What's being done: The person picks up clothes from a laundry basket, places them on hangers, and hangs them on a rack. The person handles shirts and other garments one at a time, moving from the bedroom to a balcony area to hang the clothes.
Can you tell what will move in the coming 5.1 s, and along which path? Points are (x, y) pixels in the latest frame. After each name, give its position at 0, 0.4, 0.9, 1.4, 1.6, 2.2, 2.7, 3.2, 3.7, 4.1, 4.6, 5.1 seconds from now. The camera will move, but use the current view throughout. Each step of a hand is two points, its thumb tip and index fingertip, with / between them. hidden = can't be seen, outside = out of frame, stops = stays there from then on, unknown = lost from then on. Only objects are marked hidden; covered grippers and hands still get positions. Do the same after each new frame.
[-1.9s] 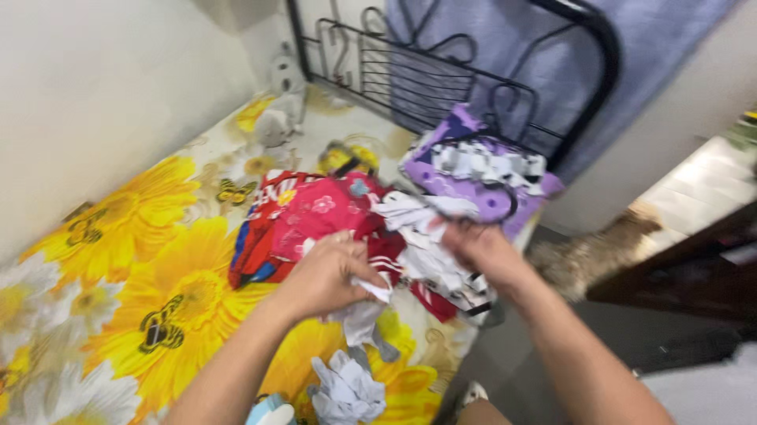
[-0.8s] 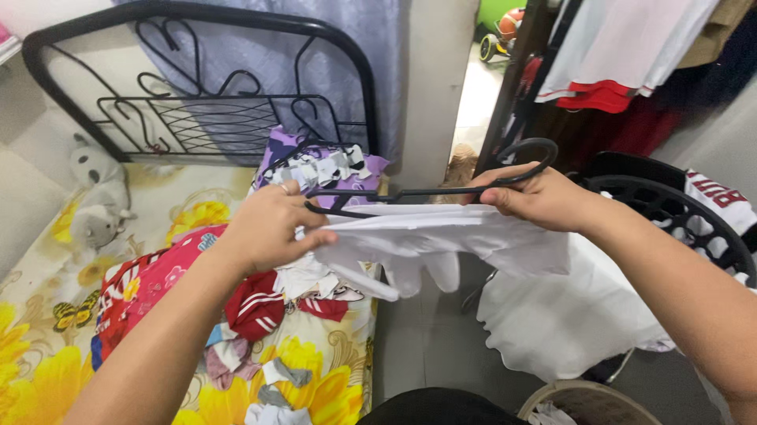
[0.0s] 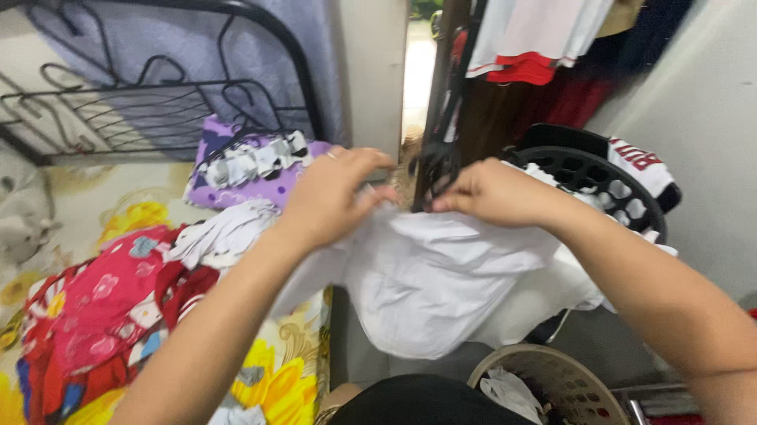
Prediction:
small white shirt: (426, 277) (431, 205) (430, 181) (469, 194) (469, 196) (488, 190) (455, 140) (377, 133) (357, 174) (301, 153) (219, 168) (213, 194)
thin black hanger: (432, 183) (424, 143) (435, 141) (439, 163) (438, 164) (456, 162) (488, 152) (412, 150) (324, 152) (267, 128) (233, 167) (242, 190)
bunch of white garments on hangers: (556, 283) (556, 283) (556, 283) (556, 283) (552, 266) (562, 255) (500, 233) (423, 216) (393, 217) (338, 198) (295, 208) (304, 219)
black hanger with socks: (254, 158) (254, 158) (254, 158) (254, 158) (254, 158) (254, 158) (254, 158) (254, 158) (254, 158) (254, 158) (258, 159) (258, 176)
left hand: (392, 192)/(384, 175) (402, 153)/(396, 160) (425, 139)/(422, 137) (453, 152)/(448, 166) (455, 160)/(451, 174) (474, 161)/(470, 171) (517, 167)/(506, 141) (447, 161)/(426, 143) (338, 140)/(338, 139) (283, 113)/(284, 114) (247, 160)/(244, 157) (268, 181)/(250, 175)
right hand: (441, 210)/(439, 201) (516, 162)/(512, 150) (477, 184)/(479, 181) (557, 194)/(556, 192) (621, 217)/(633, 224) (629, 229)/(641, 224) (520, 201)/(521, 197) (442, 188)/(447, 185) (374, 160)/(373, 163) (292, 137)/(291, 137) (286, 134)/(285, 131) (283, 146)/(281, 139)

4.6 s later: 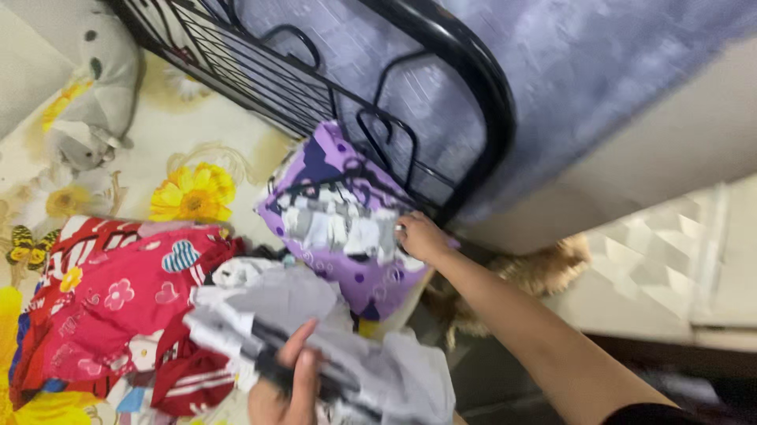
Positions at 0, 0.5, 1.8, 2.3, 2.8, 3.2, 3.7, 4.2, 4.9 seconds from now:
small white shirt: (254, 360) (242, 332) (618, 407) (697, 309) outside outside outside outside outside
thin black hanger: (278, 368) (285, 341) (625, 279) outside outside outside outside outside outside
bunch of white garments on hangers: (349, 360) (357, 336) (608, 380) (687, 345) outside outside outside outside outside
black hanger with socks: (343, 224) (335, 223) (585, 354) (665, 344) outside outside outside outside outside
left hand: (305, 362)/(307, 337) (330, 331)/(311, 306) (693, 294)/(666, 284) outside outside outside outside outside outside
right hand: (396, 235)/(397, 224) (384, 216)/(388, 200) (638, 323)/(643, 321) (644, 354)/(640, 358) outside outside outside outside outside

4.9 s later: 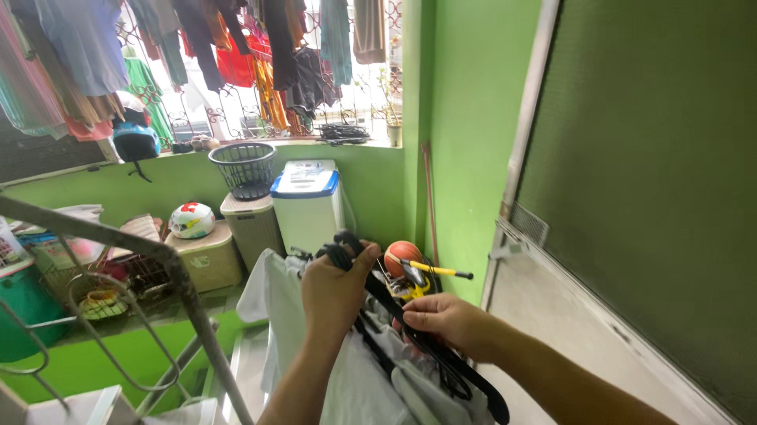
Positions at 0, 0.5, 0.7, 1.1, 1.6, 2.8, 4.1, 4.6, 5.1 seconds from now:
small white shirt: (290, 342) (302, 241) (296, 227) (295, 172) (270, 146) (295, 156) (299, 158) (298, 160) (260, 154)
thin black hanger: (341, 262) (297, 183) (289, 173) (278, 130) (282, 125) (309, 120) (286, 127) (276, 128) (281, 142)
bunch of white garments on hangers: (373, 378) (334, 245) (323, 229) (319, 173) (310, 157) (335, 157) (323, 152) (318, 155) (306, 160)
black hanger with socks: (432, 348) (355, 228) (344, 212) (334, 149) (336, 135) (330, 109) (309, 108) (311, 115) (333, 106)
left hand: (373, 248)/(368, 250) (318, 172)/(314, 174) (307, 162)/(303, 164) (294, 122)/(290, 121) (297, 119)/(294, 123) (323, 114)/(318, 115) (291, 114)/(288, 112) (284, 122)/(280, 115) (291, 135)/(287, 138)
right hand: (406, 316)/(401, 331) (351, 218)/(349, 220) (344, 205)/(343, 203) (337, 142)/(337, 128) (342, 123)/(342, 111) (333, 95)/(332, 93) (317, 98)/(312, 87) (322, 101)/(315, 89) (339, 91)/(334, 78)

